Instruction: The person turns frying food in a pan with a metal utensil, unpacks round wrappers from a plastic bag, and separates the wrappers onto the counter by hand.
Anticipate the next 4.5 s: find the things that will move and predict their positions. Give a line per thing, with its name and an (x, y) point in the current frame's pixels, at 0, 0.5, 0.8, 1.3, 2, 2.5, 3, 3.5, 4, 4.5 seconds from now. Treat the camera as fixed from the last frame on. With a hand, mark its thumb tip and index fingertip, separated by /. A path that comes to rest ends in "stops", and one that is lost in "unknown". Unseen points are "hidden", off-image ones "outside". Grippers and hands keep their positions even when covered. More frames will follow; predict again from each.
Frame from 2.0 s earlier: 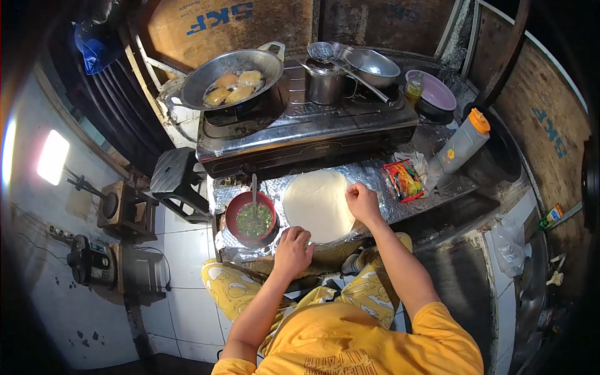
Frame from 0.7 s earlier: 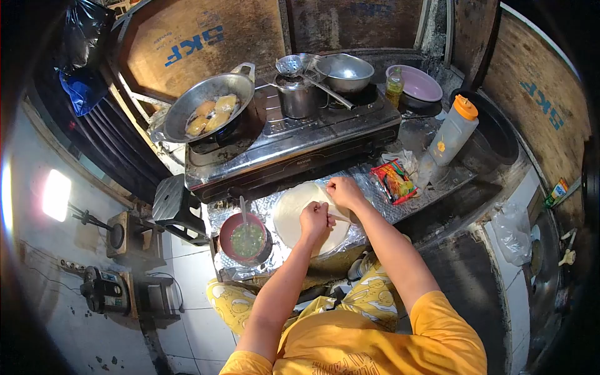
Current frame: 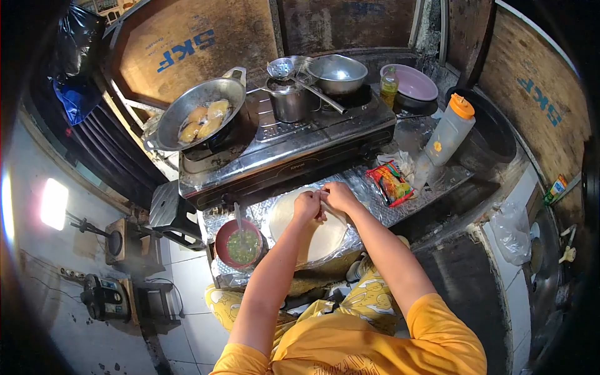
round white wrapper: (309, 225) (309, 215) (309, 214) (305, 214) (306, 217) (306, 219) (313, 221) (307, 222) (290, 228) (269, 223)
clear plastic bag: hidden hidden hidden hidden hidden hidden (318, 262) (320, 265) (301, 269) (297, 269)
left hand: (319, 191)/(323, 204) (308, 204)/(312, 216) (306, 204)/(311, 215) (299, 218)/(307, 228) (301, 219)/(307, 229) (316, 234)/(317, 246) (297, 239)/(295, 254) (308, 247)/(301, 247) (266, 221)/(261, 223) (239, 207)/(236, 208)
right hand: (322, 195)/(323, 191) (321, 193)/(324, 190) (306, 195)/(310, 185) (309, 191)/(314, 185) (329, 216)/(333, 200) (332, 216)/(336, 212) (337, 196)/(342, 195) (334, 229)/(346, 203) (337, 227)/(346, 204) (339, 227)/(341, 211)

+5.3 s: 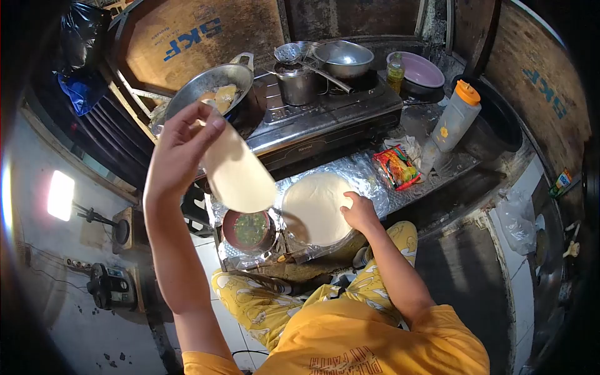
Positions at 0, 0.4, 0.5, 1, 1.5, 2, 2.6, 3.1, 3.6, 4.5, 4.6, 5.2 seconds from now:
round white wrapper: (234, 169) (333, 198) (333, 212) (345, 188) (400, 186) (419, 234) (494, 196) (529, 231) (457, 228) (366, 252) (367, 253) (380, 238)
clear plastic bag: (302, 247) hidden hidden hidden hidden hidden hidden (354, 220) (357, 220) (351, 199) (350, 199) (337, 168)
left hand: (225, 123)/(223, 126) (282, 175)/(290, 172) (290, 189)/(297, 185) (303, 218)/(309, 209) (351, 222)/(346, 214) (353, 228)/(352, 216) (351, 226)/(350, 219) (347, 219)/(343, 219) (360, 229)/(358, 219) (340, 214)/(340, 211) (343, 216)/(340, 209) (305, 197)/(313, 183)
right hand: (344, 208)/(348, 194) (380, 182)/(348, 178) (381, 181)/(350, 179) (370, 182)/(364, 166) (427, 175)/(421, 157) (429, 215)/(420, 203) (526, 189)/(526, 173) (553, 218)/(555, 202) (482, 218)/(479, 199) (351, 229)/(351, 235) (350, 228)/(350, 233) (379, 217)/(372, 208)

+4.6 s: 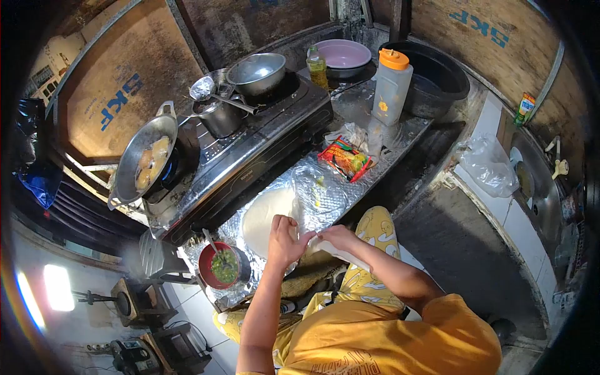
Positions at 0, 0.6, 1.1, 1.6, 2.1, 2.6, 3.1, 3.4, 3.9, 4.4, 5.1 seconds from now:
round white wrapper: (341, 253) (345, 238) (421, 210) (447, 173) (433, 166) (440, 171) (438, 165) (426, 162) (419, 188) (413, 207) (425, 195)
clear plastic bag: (296, 214) (266, 191) (379, 168) (432, 111) (412, 119) (427, 136) (427, 139) (401, 105) (355, 161) (358, 153) (342, 172)
red noodle packet: (345, 158) (345, 158) (345, 158) (345, 158) (345, 158) (345, 158) (345, 158) (348, 159) (291, 172) (324, 160) (395, 129)
crumpled grey rag: (352, 135) (352, 135) (352, 135) (352, 135) (352, 135) (357, 140) (342, 89) stops
left hand: (300, 230)/(294, 224) (252, 227)/(254, 211) (304, 240)/(306, 233) (311, 249)/(308, 235) (351, 176)/(345, 166) (368, 145)/(362, 132) (363, 138)/(365, 117) (343, 170)/(359, 147) (309, 191)/(281, 153) (339, 177)/(311, 141) (399, 139)/(405, 116)
right hand: (316, 236)/(319, 239) (337, 218)/(327, 211) (425, 183)/(420, 187) (444, 130)/(443, 135) (430, 130)/(433, 130) (443, 154)/(448, 157) (442, 149)/(446, 154) (414, 137)/(417, 135) (378, 184)/(363, 174) (392, 189)/(388, 177) (425, 204)/(425, 200)

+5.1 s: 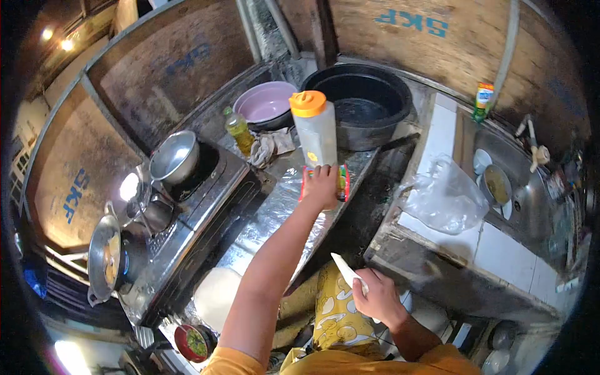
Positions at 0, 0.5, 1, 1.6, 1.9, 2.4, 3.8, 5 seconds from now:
round white wrapper: (351, 277) (309, 272) (284, 232) (282, 213) (256, 197) (273, 230) (283, 233) (283, 233)
red noodle packet: (325, 184) (321, 195) stops
left hand: (331, 196)/(333, 167) (292, 265)/(303, 259) (267, 249)/(256, 238) (252, 234)/(251, 222) (220, 214)/(221, 203) (243, 224)/(239, 216) (245, 315)/(240, 310) (246, 310)/(241, 305)
right hand: (357, 281)/(357, 276) (300, 255)/(300, 249) (303, 213)/(303, 207) (291, 187)/(287, 176) (282, 165)/(275, 154) (289, 209)/(286, 204) (239, 287)/(238, 286) (250, 304)/(246, 303)

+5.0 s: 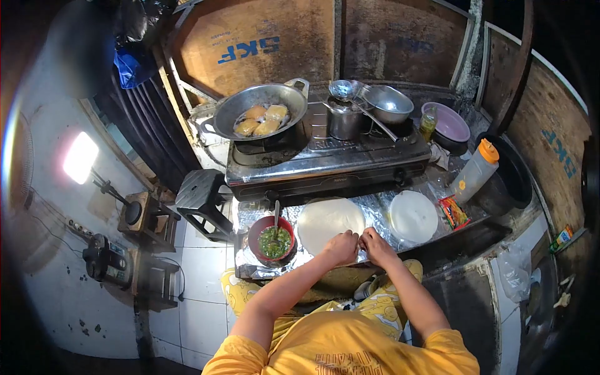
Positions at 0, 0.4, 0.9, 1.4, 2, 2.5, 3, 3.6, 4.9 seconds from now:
round white wrapper: (330, 226) (331, 228) (333, 226) (334, 225) (333, 226) (328, 225) (327, 226) (319, 220) (291, 201)
left hand: (357, 247)/(352, 241) (354, 250)/(353, 245) (351, 238)/(346, 239) (353, 237)/(346, 233) (335, 225)/(329, 227) (325, 229)/(318, 231) (332, 205)/(324, 209) (308, 203)/(302, 209) (290, 169)/(282, 175)
right hand: (366, 244)/(364, 241) (364, 241)/(365, 237) (361, 239)/(363, 237) (356, 241)/(356, 235) (358, 241)/(358, 232) (346, 231)/(347, 217) (347, 229)/(348, 213) stops

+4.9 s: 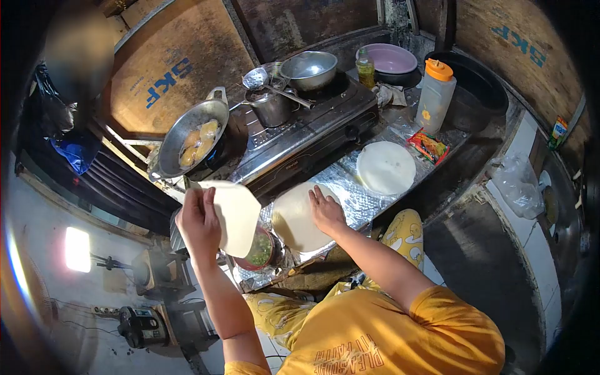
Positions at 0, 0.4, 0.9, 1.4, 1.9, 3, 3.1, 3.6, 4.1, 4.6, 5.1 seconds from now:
round white wrapper: (230, 216) (309, 214) (383, 170) (392, 166) (390, 160) (386, 165) stops
left hand: (210, 190)/(207, 199) (280, 168)/(283, 174) (341, 182)/(351, 178) (377, 177)/(368, 167) (348, 190)/(349, 183) (316, 233)/(316, 228) (325, 231)/(325, 228) (336, 225)/(331, 225) (318, 214)/(316, 215) (317, 211)/(314, 209) (305, 210)/(301, 213)
right hand: (318, 207)/(313, 191) (336, 176)/(300, 194) (396, 153)/(385, 147) (412, 157)/(414, 151) (399, 141)/(398, 135) (399, 140)/(398, 132) (378, 154)/(377, 148) (352, 203)/(349, 201) (337, 218)/(334, 215) (330, 223)/(328, 220) (322, 213)/(317, 203)

